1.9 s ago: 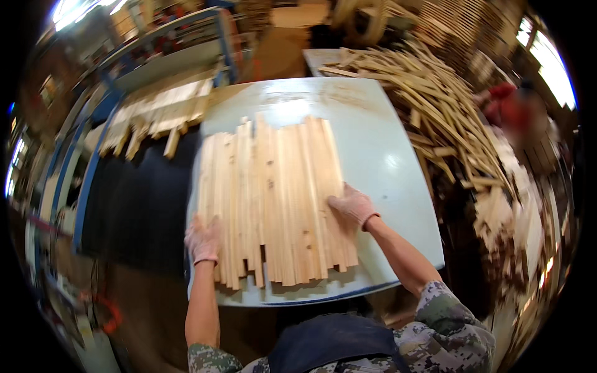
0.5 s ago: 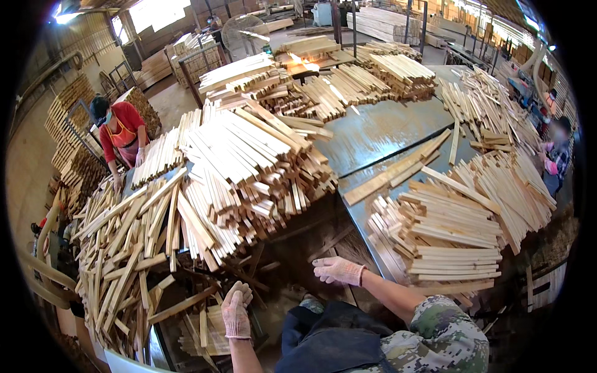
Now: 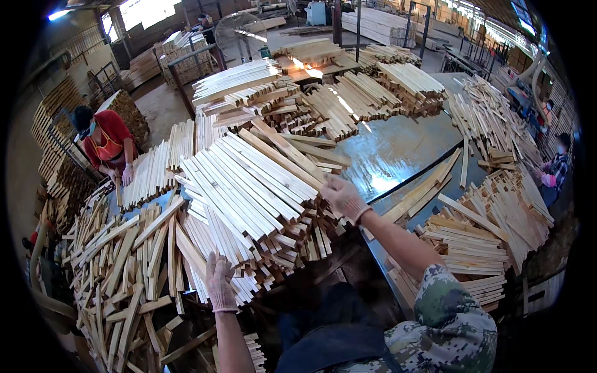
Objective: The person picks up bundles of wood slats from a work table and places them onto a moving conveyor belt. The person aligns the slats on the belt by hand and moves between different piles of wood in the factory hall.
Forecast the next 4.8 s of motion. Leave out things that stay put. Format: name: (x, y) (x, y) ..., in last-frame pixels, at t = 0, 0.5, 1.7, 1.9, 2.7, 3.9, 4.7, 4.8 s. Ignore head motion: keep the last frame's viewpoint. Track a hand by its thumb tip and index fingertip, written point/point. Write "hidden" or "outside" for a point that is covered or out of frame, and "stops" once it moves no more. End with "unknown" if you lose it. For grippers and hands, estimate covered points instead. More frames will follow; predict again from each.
bundle of pale wood slats: (247, 186) (246, 182) (249, 181) (249, 181) (244, 180) (247, 186) outside outside
long narrow wood slats: (312, 154) (312, 154) (312, 154) (294, 144) (300, 143) (290, 161) (227, 356) outside
left hand: (219, 261)/(211, 253) (216, 221)/(204, 223) (221, 224)/(211, 227) (222, 226)/(212, 230) (225, 223)/(211, 224) (245, 216)/(220, 214) outside outside
right hand: (323, 188)/(322, 178) (288, 156)/(289, 153) (282, 169)/(282, 165) (301, 147)/(299, 132) (299, 140)/(296, 140) (290, 172)/(288, 170) (243, 371)/(222, 363) outside

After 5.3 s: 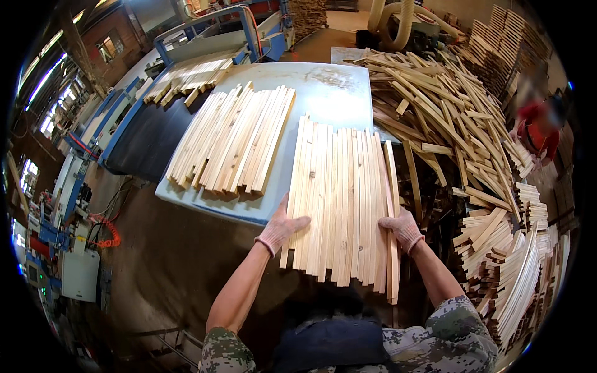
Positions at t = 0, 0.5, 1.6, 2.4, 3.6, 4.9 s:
bundle of pale wood slats: (233, 140) (233, 140) (228, 140) (213, 139) (166, 125) hidden
bundle of pale wood slats: (340, 203) (335, 165) (317, 153) (298, 143) (212, 141) hidden
long narrow wood slats: (392, 219) (380, 172) (355, 151) (332, 134) (229, 142) hidden
left hand: (307, 219)/(294, 195) (293, 163)/(278, 162) (195, 144)/(182, 141) (191, 142)/(179, 139) (146, 135)/(139, 131) (240, 314)/(248, 314)
right hand: (380, 220)/(383, 213) (372, 175)/(376, 172) (368, 155)/(378, 163) (363, 162)/(372, 174) (221, 136)/(238, 146) (232, 344)/(234, 342)

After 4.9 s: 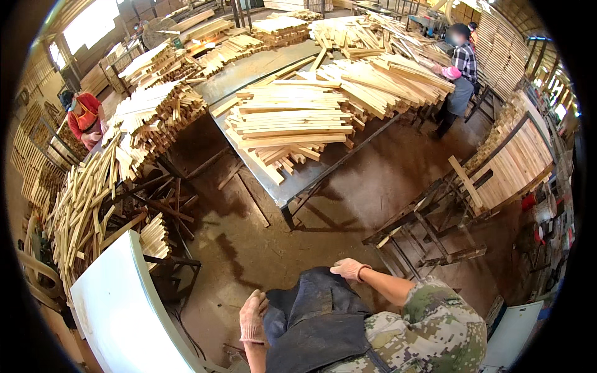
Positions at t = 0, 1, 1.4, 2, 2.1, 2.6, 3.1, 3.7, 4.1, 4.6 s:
narrow pale wood slats: (291, 140) (291, 140) (296, 148) (297, 129) (296, 132) (295, 138) (296, 140) (291, 143) (291, 145) (284, 148)
left hand: (254, 296)/(258, 291) (287, 161)/(290, 166) (285, 162)/(286, 167) (288, 152)/(288, 158) (289, 153)/(289, 160) (293, 155)/(283, 164) (294, 152)/(283, 161) (303, 139)/(296, 155) (299, 139)/(294, 144) (291, 136)/(287, 144)
right hand: (331, 269)/(334, 269) (324, 122)/(325, 120) (326, 93)/(326, 90) (311, 88)/(310, 88) (307, 90)/(308, 90) (302, 93)/(303, 89) (297, 92)/(302, 97) (302, 100)/(310, 101) (304, 101)/(309, 102) (301, 91)/(300, 94)

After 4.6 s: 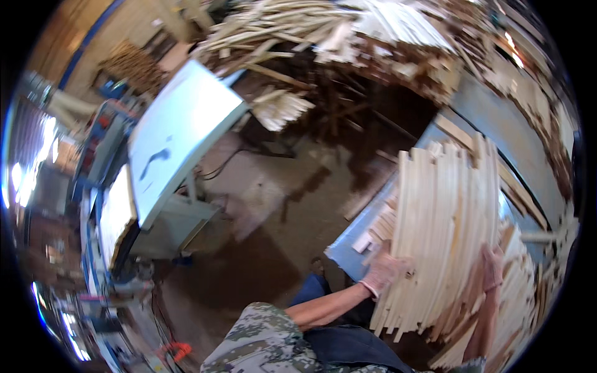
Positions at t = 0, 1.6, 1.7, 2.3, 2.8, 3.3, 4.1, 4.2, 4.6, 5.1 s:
bundle of wood slats with an orange streak: (443, 238) (156, 153) (156, 152) stops
narrow pale wood slats: (396, 242) (158, 183) (158, 180) (143, 186) (146, 196) (124, 145) stops
left hand: (404, 256)/(400, 246) (156, 167)/(155, 175) (156, 165)/(155, 173) (138, 177)/(137, 182) (138, 187)/(129, 189) (129, 198)/(122, 198) (103, 267)/(97, 269) (104, 268)/(97, 268) (101, 266)/(100, 267) (182, 285)/(185, 285)
right hand: (485, 245)/(483, 242) (174, 131)/(184, 129) (173, 130)/(183, 128) (177, 127)/(185, 119) (176, 126)/(185, 116) (137, 162)/(141, 153) (151, 179)/(151, 167) (150, 178)/(152, 166) (148, 175)/(150, 164) (144, 178)/(147, 167)

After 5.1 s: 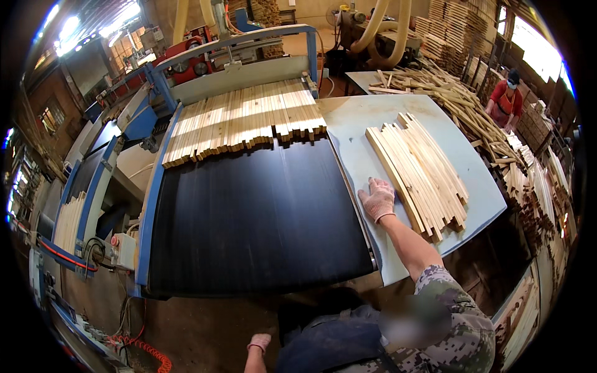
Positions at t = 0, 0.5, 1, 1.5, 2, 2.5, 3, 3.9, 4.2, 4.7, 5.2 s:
left hand: (273, 336)/(273, 334) (289, 354)/(290, 349) (301, 335)/(301, 337) (294, 343)/(293, 345) (230, 320)/(243, 323) (198, 224)/(197, 222) (195, 168)/(195, 158) (196, 149)/(199, 147) (195, 152)/(195, 149) (200, 156)/(200, 150) (282, 189)/(283, 178)
right hand: (363, 192)/(374, 179) (366, 189)/(373, 178) (369, 184)/(374, 175) (367, 189)/(374, 178) (364, 195)/(370, 183) (367, 196)/(375, 185) (367, 219)/(378, 209) (366, 222)/(378, 213) (361, 219)/(372, 211) (355, 217)/(368, 208) (445, 225)/(465, 224)

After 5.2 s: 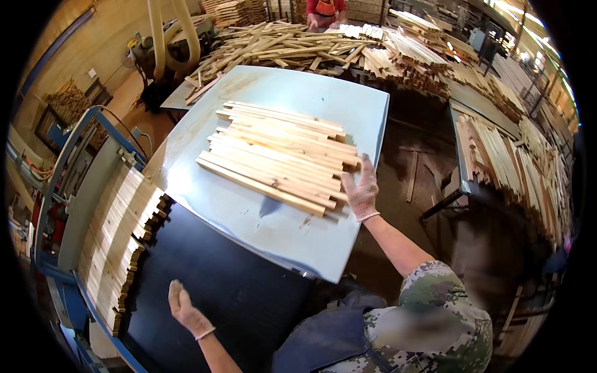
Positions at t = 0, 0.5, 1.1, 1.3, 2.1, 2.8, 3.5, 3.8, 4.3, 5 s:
bundle of wood slats with an orange streak: (280, 154) (280, 154) (268, 173) (268, 178) (266, 165) stops
left hand: (184, 289)/(176, 278) (277, 204)/(252, 200) (271, 210)/(247, 212) (273, 219)/(247, 220) (267, 255)/(264, 245) (335, 345)/(332, 345) (342, 288)/(340, 289) (369, 268)/(360, 271) (374, 243)/(370, 244) (464, 169)/(456, 170)
right hand: (342, 176)/(361, 157) (339, 150)/(349, 129) (290, 132)/(291, 134) (287, 139)/(292, 144) (287, 151)/(281, 138) (383, 280)/(387, 277) (423, 276)/(423, 280) (438, 270)/(438, 276) (449, 254)/(445, 261) (506, 178)/(509, 179)

